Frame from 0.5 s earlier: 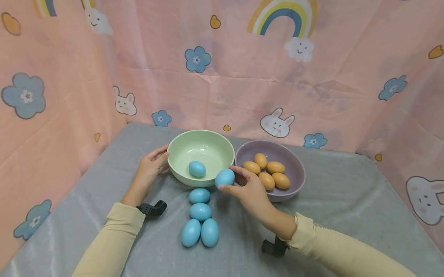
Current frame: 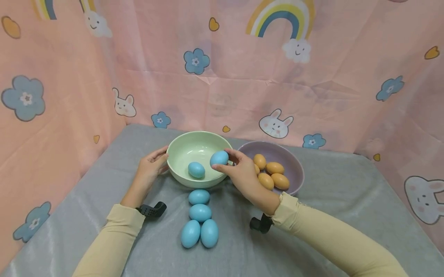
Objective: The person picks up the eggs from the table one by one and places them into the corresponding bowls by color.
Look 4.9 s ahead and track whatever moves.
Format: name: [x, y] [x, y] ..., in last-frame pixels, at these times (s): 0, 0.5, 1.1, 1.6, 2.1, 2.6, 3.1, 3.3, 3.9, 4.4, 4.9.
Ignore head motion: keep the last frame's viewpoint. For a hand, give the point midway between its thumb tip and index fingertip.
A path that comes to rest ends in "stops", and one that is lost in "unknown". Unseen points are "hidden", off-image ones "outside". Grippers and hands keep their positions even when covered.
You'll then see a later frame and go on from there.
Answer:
blue egg: [219, 159] [213, 153] [204, 150] [204, 154] [203, 157] [200, 160] [197, 157] stops
right hand: [225, 156] [218, 150] [210, 147] [209, 151] [209, 154] [210, 157] [204, 159] [208, 167] [218, 200] [219, 220] [217, 225]

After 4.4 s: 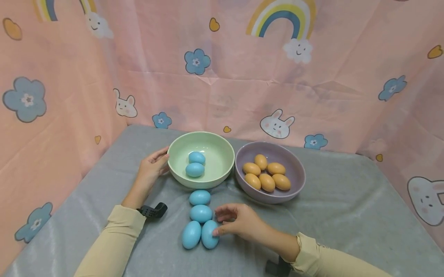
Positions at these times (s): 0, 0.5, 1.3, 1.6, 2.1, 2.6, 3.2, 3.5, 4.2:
blue egg: [210, 234] [210, 234] [210, 235] [211, 234] [214, 218] [219, 188] [213, 166] [212, 162] [207, 163]
right hand: [220, 221] [217, 226] [217, 227] [218, 228] [221, 213] [226, 183] [220, 163] [218, 159] [213, 160]

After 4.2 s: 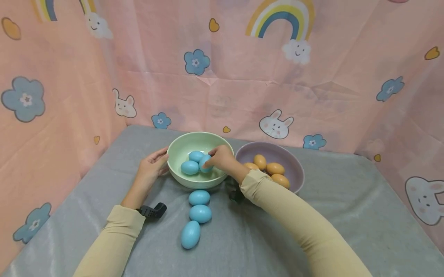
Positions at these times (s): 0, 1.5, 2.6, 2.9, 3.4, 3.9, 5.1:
blue egg: [201, 214] [201, 214] [201, 214] [201, 214] [200, 213] [200, 213] [203, 198]
right hand: [212, 161] [211, 167] [220, 197] [218, 204] [214, 211] [211, 212] [214, 195]

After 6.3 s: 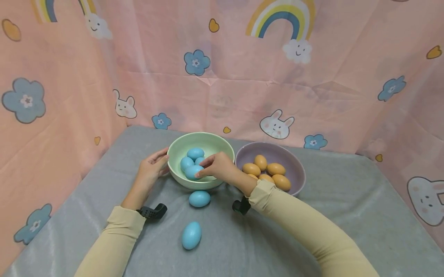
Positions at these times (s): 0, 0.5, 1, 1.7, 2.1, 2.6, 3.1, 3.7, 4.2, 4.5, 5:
blue egg: [191, 235] [191, 235] [191, 235] [191, 235] [191, 235] [191, 235] [192, 236] [191, 237] [192, 232] [195, 209] [201, 178]
right hand: [203, 171] [205, 172] [205, 173] [196, 179] [193, 208] [197, 222] [199, 227] [197, 232] [198, 227] [202, 205] [207, 174]

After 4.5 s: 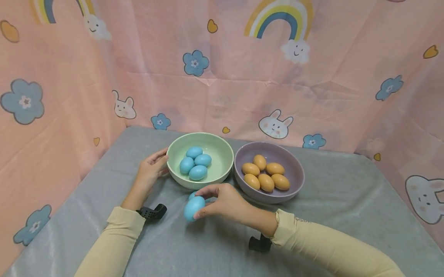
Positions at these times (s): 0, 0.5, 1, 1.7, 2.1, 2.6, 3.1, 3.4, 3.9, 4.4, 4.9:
blue egg: [194, 209] [200, 178] [211, 154] [212, 145] [210, 147] [207, 152] [205, 156] [206, 157] [210, 156] stops
right hand: [201, 205] [207, 174] [218, 152] [219, 143] [216, 144] [214, 150] [213, 155] [213, 152] [211, 166] [214, 191] [216, 196]

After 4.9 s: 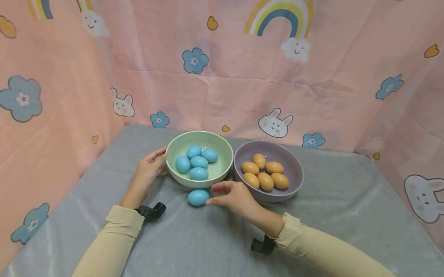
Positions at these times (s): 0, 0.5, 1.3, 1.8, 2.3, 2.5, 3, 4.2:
blue egg: [198, 198] [198, 198] [197, 198] [203, 196] [214, 165] [213, 162] [211, 163] [207, 168]
right hand: [215, 194] [211, 196] [207, 198] [213, 194] [222, 164] [221, 161] [219, 161] [217, 166]

